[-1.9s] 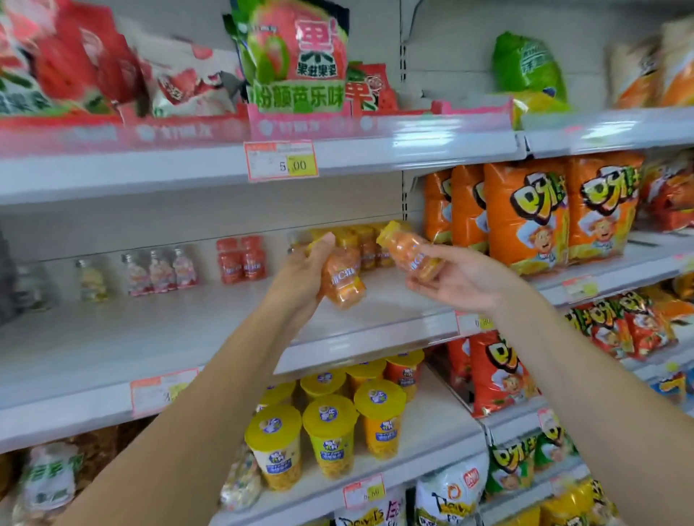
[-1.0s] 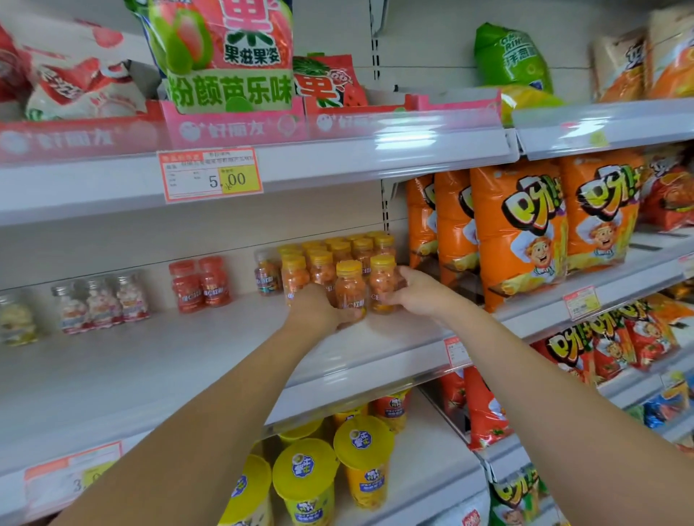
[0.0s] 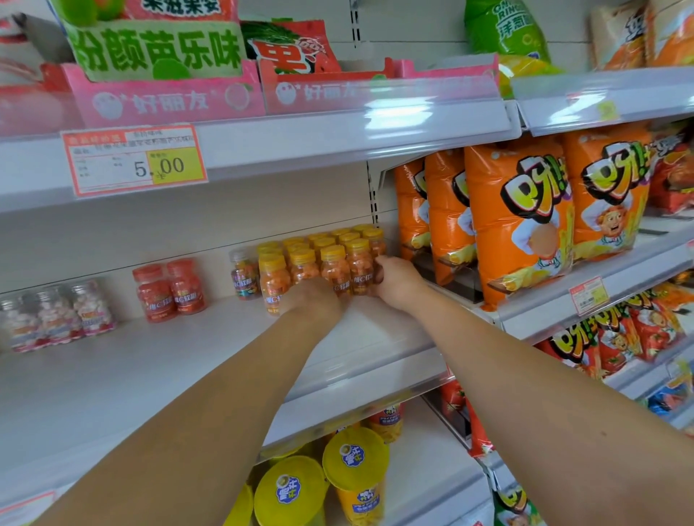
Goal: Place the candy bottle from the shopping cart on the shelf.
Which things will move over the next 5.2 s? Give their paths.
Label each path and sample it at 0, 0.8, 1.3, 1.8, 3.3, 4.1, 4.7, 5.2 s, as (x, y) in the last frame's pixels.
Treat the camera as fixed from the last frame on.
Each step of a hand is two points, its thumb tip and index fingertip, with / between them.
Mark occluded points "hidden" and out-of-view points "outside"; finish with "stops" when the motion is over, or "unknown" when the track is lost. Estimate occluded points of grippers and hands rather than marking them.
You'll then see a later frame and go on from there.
left hand: (348, 286)/(327, 290) (338, 291)/(334, 292) (307, 326)/(286, 329) (309, 322)/(286, 318) (307, 327)/(299, 328) outside outside outside
right hand: (362, 283)/(366, 273) (374, 277)/(372, 260) (359, 310)/(360, 308) (337, 317)/(338, 289) (361, 285)/(369, 293) outside outside outside

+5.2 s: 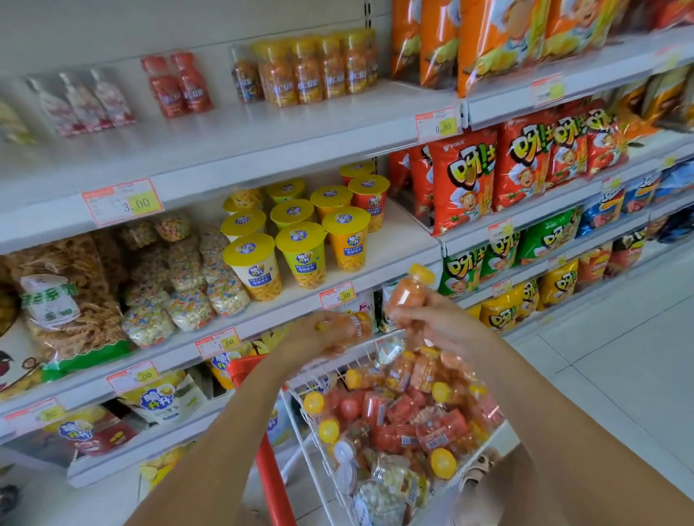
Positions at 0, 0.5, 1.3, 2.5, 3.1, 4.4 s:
orange candy bottle with yellow lid: (345, 329) (331, 83) (339, 107) (338, 105) (332, 107) (286, 98)
orange candy bottle with yellow lid: (409, 293) (401, 61) (387, 64) (382, 64) (377, 54) (375, 53)
left hand: (355, 330)/(349, 320) (348, 44)/(329, 45) (344, 78)/(333, 56) (339, 71)/(324, 63) (338, 93)/(330, 87) (286, 90)/(270, 87)
right hand: (390, 314)/(391, 296) (378, 96)/(395, 61) (367, 78)/(385, 58) (377, 73)/(385, 73) (370, 74)/(372, 79) (362, 98)/(360, 107)

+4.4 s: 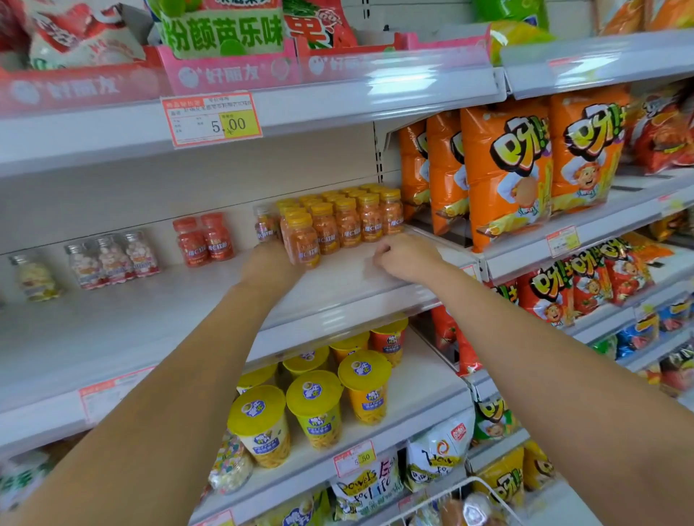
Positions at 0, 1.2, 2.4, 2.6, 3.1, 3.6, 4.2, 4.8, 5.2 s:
clear box of pastel candies: hidden outside (30, 479) outside outside outside outside stops
small silver-capped bottle of yellow candy: hidden outside (196, 370) (74, 348) outside outside outside outside outside
left hand: (304, 254)/(289, 249) outside (30, 525)/(64, 463) outside outside outside outside outside outside
right hand: (378, 255)/(376, 260) outside (161, 394)/(168, 372) (16, 381)/(30, 324) outside outside outside outside outside

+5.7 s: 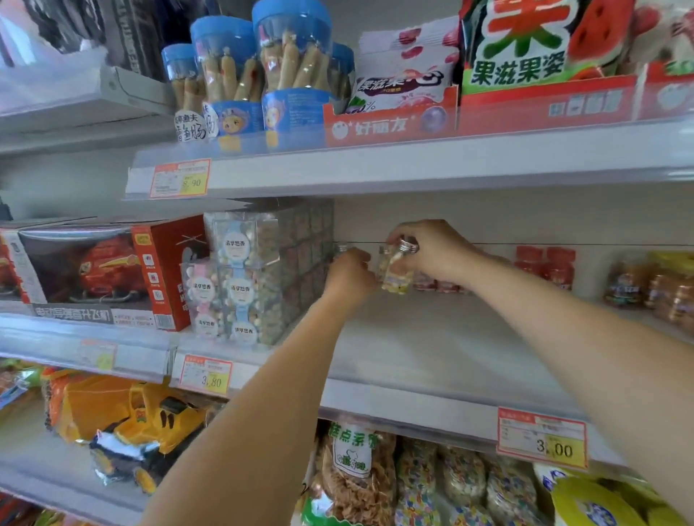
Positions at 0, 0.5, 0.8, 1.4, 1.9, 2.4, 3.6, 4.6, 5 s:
left hand: (370, 274)/(367, 259) (395, 283)/(373, 277) (391, 279)/(373, 272) (383, 277)/(372, 273) (373, 276)/(369, 287) (552, 351)/(552, 386) outside outside (621, 480)/outside
right hand: (392, 268)/(387, 242) (393, 271)/(393, 242) (393, 276)/(393, 246) (401, 273)/(397, 239) (409, 261)/(403, 235) (556, 329)/(581, 337) outside outside outside

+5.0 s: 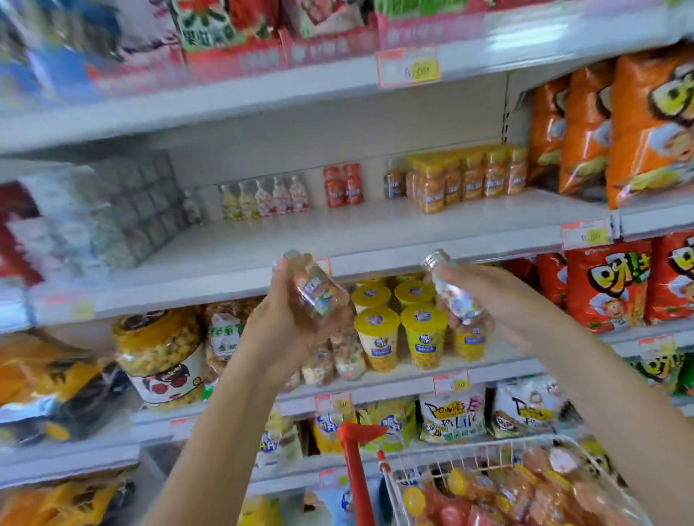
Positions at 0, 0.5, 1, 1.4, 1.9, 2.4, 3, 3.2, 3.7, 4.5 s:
white-lidded jar of mixed candy: (316, 287) (276, 201) (251, 218) (254, 220) (254, 220) (244, 220) (174, 222) stops
small silver-capped bottle of pastel candy: (455, 289) (399, 184) (320, 190) (270, 157) (213, 179) (231, 183) (227, 210) (229, 210) (212, 208) (210, 204)
left hand: (289, 258)/(319, 265) (292, 213)/(283, 196) (267, 227)/(257, 218) (260, 196)/(242, 182) (218, 195)/(215, 191) (261, 223)/(255, 216) (188, 220)/(177, 226) (187, 221)/(175, 226) (187, 223)/(164, 225) (186, 221)/(170, 225)
right hand: (431, 270)/(429, 285) (381, 180)/(380, 188) (296, 192)/(314, 196) (258, 162)/(270, 151) (207, 169)/(214, 162) (225, 170)/(231, 167) (234, 184)/(216, 197) (233, 191)/(211, 200) (207, 207)/(206, 196) (203, 202)/(202, 182)

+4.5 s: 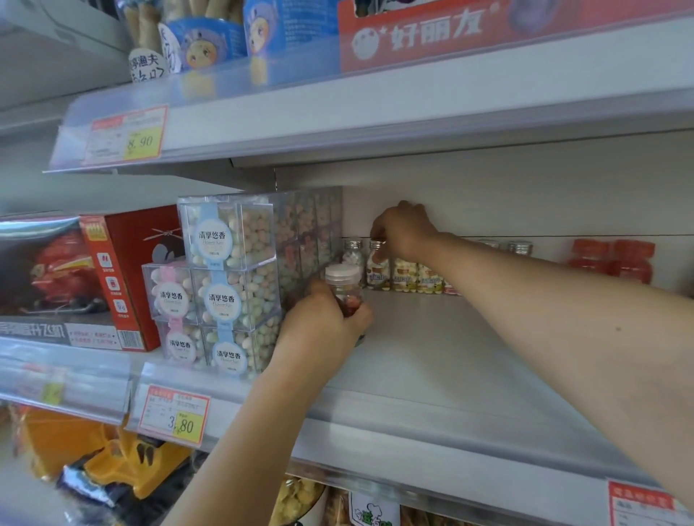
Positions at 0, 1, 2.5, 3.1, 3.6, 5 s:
white-lidded jar of mixed candy: (345, 295) outside hidden outside stops
left hand: (363, 295)/(339, 296) outside/(647, 350) outside unknown
right hand: (371, 260)/(373, 232) outside outside unknown

